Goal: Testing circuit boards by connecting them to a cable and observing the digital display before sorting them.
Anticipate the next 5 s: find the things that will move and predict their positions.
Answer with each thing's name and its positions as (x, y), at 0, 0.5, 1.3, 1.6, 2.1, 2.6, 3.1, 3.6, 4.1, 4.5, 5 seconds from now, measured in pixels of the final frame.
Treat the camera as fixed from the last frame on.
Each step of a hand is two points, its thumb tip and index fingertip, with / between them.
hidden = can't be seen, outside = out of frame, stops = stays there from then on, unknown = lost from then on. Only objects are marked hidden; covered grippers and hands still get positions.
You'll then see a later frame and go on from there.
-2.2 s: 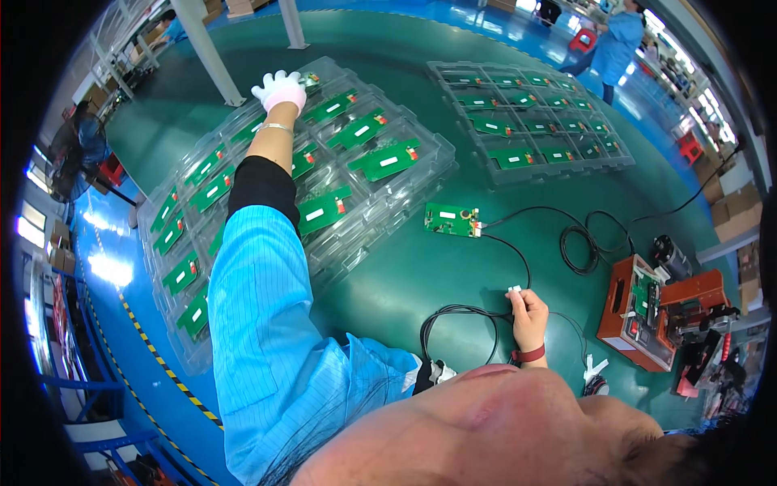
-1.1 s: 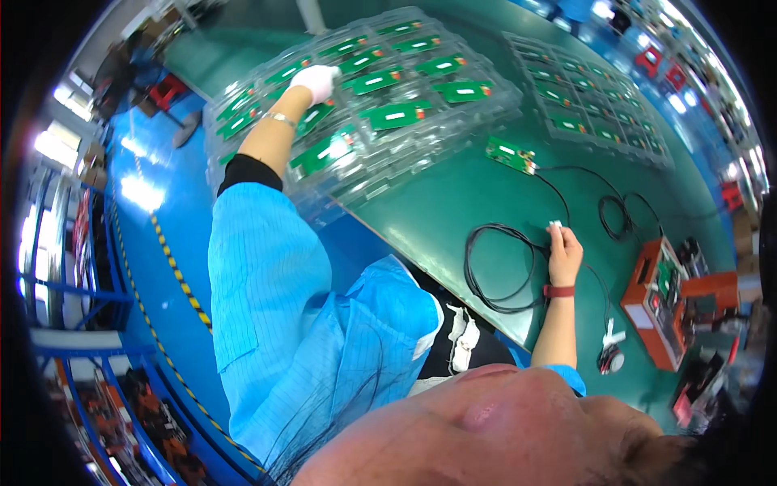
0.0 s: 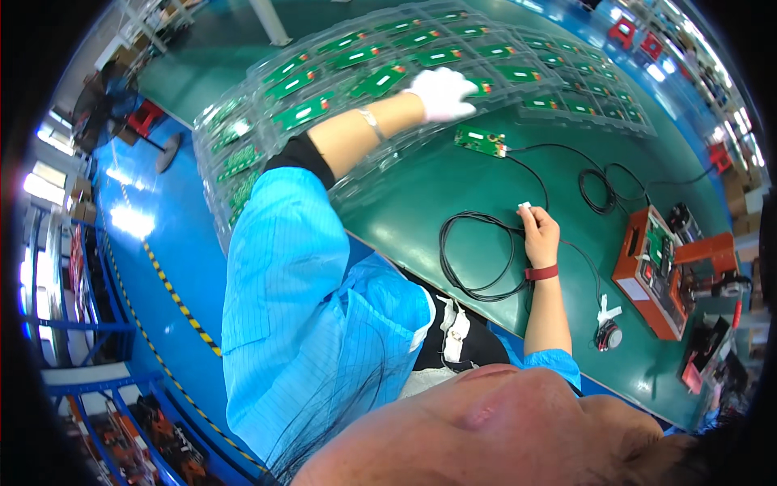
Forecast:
clear plastic tray of circuit boards: (395, 70) (414, 66) (485, 45) (524, 46) (557, 71) (563, 75) (565, 75) (558, 74) stops
green circuit board with LED display: (243, 192) (243, 192) (243, 192) (243, 192) (243, 192) (243, 192) (243, 192) (243, 192) (243, 192) (248, 191) (246, 163)
left hand: (463, 109)/(465, 88) (434, 125)/(458, 104) (530, 79)/(540, 70) (570, 80)/(566, 75) (594, 116)/(596, 108) (587, 121)/(599, 117) (587, 128)/(594, 125) (487, 164)/(505, 156) (336, 153)/(336, 126) (252, 201)/(251, 177) (250, 181)/(247, 156)
right hand: (521, 208)/(518, 216) (518, 208)/(515, 215) (509, 212)/(508, 220) (506, 214)/(506, 224) (501, 219)/(502, 226) (500, 220)/(501, 226) (500, 221)/(501, 227) (514, 216)/(511, 222) (519, 211)/(517, 217) stops

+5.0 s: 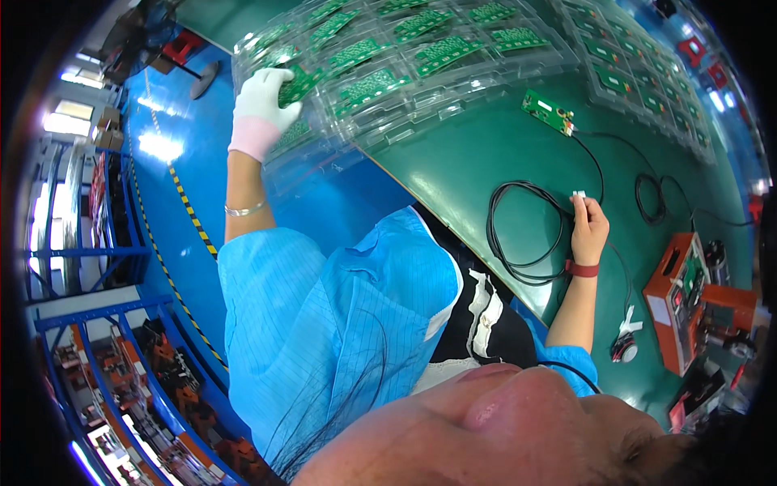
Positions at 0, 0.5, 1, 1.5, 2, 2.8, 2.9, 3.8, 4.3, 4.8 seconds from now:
green circuit board with LED display: (291, 87) (546, 179) (545, 189) (547, 193) (549, 192) (549, 197) (544, 192) (544, 183) stops
black coiled cable with white connector: (537, 216) (532, 233) (529, 242) (525, 242) (527, 241) (533, 237) (540, 234) (540, 234) (528, 224) (532, 227)
left hand: (292, 107)/(293, 81) (523, 182)/(553, 167) (521, 188)/(552, 178) (520, 189)/(553, 184) (517, 189)/(549, 179) (513, 185)/(546, 180) (510, 182)/(543, 175) (514, 184)/(546, 169) (525, 168)/(545, 142) (515, 150)/(524, 143)
right hand: (576, 199)/(571, 200) (567, 200)/(566, 205) (556, 205)/(558, 215) (555, 206)/(556, 217) (571, 201)/(561, 202) (577, 209)/(584, 198) (625, 230)/(640, 222) (634, 236)/(653, 234) (571, 205)/(566, 198) (575, 209)/(570, 202)

